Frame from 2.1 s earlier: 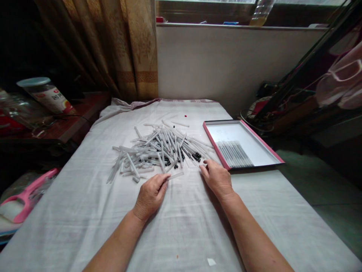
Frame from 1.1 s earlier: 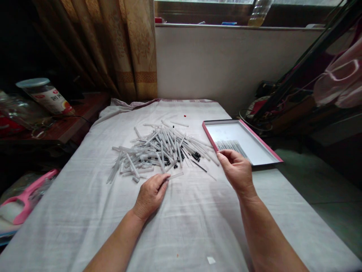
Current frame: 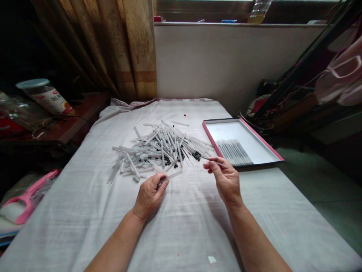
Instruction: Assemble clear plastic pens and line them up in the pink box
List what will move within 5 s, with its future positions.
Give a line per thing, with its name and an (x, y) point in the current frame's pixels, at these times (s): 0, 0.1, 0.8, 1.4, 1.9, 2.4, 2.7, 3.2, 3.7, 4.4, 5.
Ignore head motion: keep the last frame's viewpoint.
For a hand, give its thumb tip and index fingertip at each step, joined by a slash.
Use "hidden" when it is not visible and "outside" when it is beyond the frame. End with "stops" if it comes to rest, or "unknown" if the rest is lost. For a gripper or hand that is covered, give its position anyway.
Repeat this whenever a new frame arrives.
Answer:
thin black ink refill: (207, 159) (206, 163) (203, 169) (198, 172) (193, 175) (204, 169) (205, 169) (180, 176) hidden hidden hidden
small black pen end plug: hidden hidden hidden hidden hidden hidden hidden hidden (180, 166) (190, 175) (188, 175)
right hand: (211, 162)/(208, 160) (214, 161)/(208, 161) (210, 163)/(204, 165) (206, 164)/(200, 167) (196, 169)/(194, 170) (209, 164)/(206, 164) (210, 164)/(206, 164) (186, 178)/(182, 170) (179, 168)/(176, 164) (190, 176)/(188, 174) (189, 176)/(185, 174)

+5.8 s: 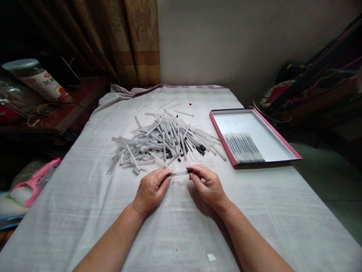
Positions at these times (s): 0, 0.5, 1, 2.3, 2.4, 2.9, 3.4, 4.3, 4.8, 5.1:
right hand: (191, 174)/(185, 170) (191, 175)/(184, 173) (190, 174)/(193, 187) (190, 173)/(190, 182) (190, 174)/(188, 177) (190, 174)/(189, 180) (190, 175)/(190, 181) (191, 174)/(192, 185) (193, 172)/(193, 182) (194, 171)/(194, 182)

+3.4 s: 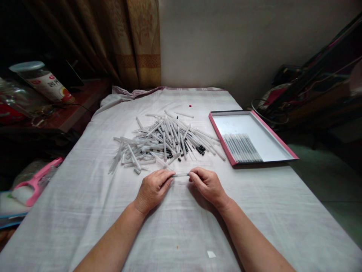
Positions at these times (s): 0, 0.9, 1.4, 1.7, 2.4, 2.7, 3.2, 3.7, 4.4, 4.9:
clear pen barrel: (178, 175) (179, 175) (180, 175) (180, 175) (175, 167) (175, 167) (185, 173) (183, 169) (187, 167) (191, 170)
small black pen end plug: hidden hidden hidden hidden (188, 162) (189, 161) (205, 169) hidden hidden hidden
left hand: (172, 179)/(176, 175) (173, 180)/(176, 175) (172, 178)/(172, 178) (172, 178)/(173, 178) (166, 174)/(167, 173) (166, 174)/(167, 172) (172, 178)/(174, 176) (160, 171)/(162, 171) (147, 159)/(146, 159) (164, 175)/(165, 172)
right hand: (190, 174)/(190, 180) (191, 173)/(192, 184) (193, 171)/(193, 181) (194, 170)/(194, 181) (194, 170)/(191, 172) (194, 170)/(192, 173) (193, 169)/(191, 171) (199, 164)/(197, 167) (199, 165)/(195, 166) (206, 165)/(202, 168)

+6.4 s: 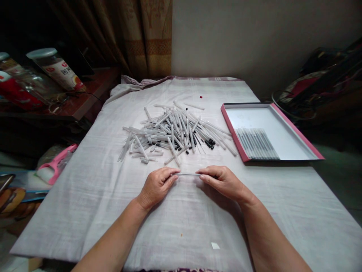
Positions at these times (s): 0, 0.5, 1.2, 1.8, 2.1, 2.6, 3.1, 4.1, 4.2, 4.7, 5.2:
clear pen barrel: (189, 174) (188, 174) (284, 128) (272, 144) stops
clear pen cap: (175, 174) (176, 174) (272, 122) hidden hidden hidden hidden hidden hidden hidden hidden
left hand: (176, 176)/(180, 173) (176, 177)/(180, 174) (173, 170)/(174, 163) (173, 170)/(176, 166) (173, 171)/(177, 166) (173, 172)/(177, 168) (172, 172)/(178, 167) (167, 167)/(170, 161) stops
right hand: (200, 177)/(194, 176) (197, 177)/(191, 176) (287, 135)/(283, 134) (276, 145)/(271, 143) (274, 144)/(269, 144) (261, 133)/(260, 130) (195, 131)/(192, 131) (196, 136)/(194, 136) (200, 135)/(200, 137) unknown

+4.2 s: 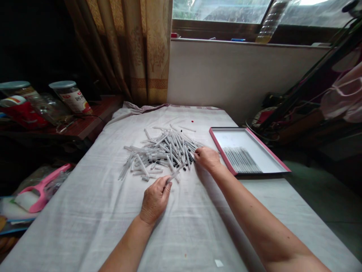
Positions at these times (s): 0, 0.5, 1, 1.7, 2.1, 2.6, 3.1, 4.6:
clear pen barrel: (171, 178) (171, 178) (171, 179) (173, 180) (173, 179) (176, 182) (175, 181) (179, 183)
thin black ink refill: hidden hidden (200, 165) (198, 172) (198, 171) (188, 176) hidden hidden
small black pen end plug: hidden hidden (185, 169) (185, 169) (185, 169) (185, 169) (185, 169) (188, 181)
left hand: (169, 183)/(171, 178) (170, 184)/(171, 177) (169, 183)/(172, 177) (170, 183)/(174, 178) (171, 185)/(174, 178) (173, 187)/(175, 180) (171, 185)/(174, 177) (175, 189)/(178, 181)

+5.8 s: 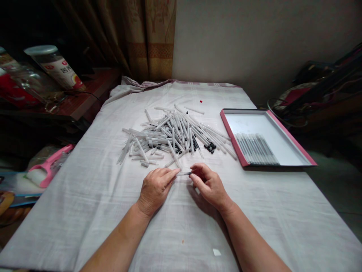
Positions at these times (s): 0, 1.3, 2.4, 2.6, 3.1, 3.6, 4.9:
clear pen barrel: (181, 173) (185, 171) (184, 171) (184, 177) (190, 169) (188, 170) (185, 179)
small black pen end plug: (191, 173) (200, 167) hidden hidden hidden hidden hidden
left hand: (175, 178)/(180, 170) (173, 176)/(175, 174) (171, 175)/(171, 174) (175, 178)/(174, 177) (150, 165)/(152, 159) (155, 163)/(156, 160) (174, 175)/(171, 174)
right hand: (191, 175)/(189, 171) (200, 168)/(197, 167) (199, 165)/(198, 172) (191, 176)/(189, 168) (195, 173)/(191, 173) (193, 175)/(187, 172) (188, 183)/(183, 183)

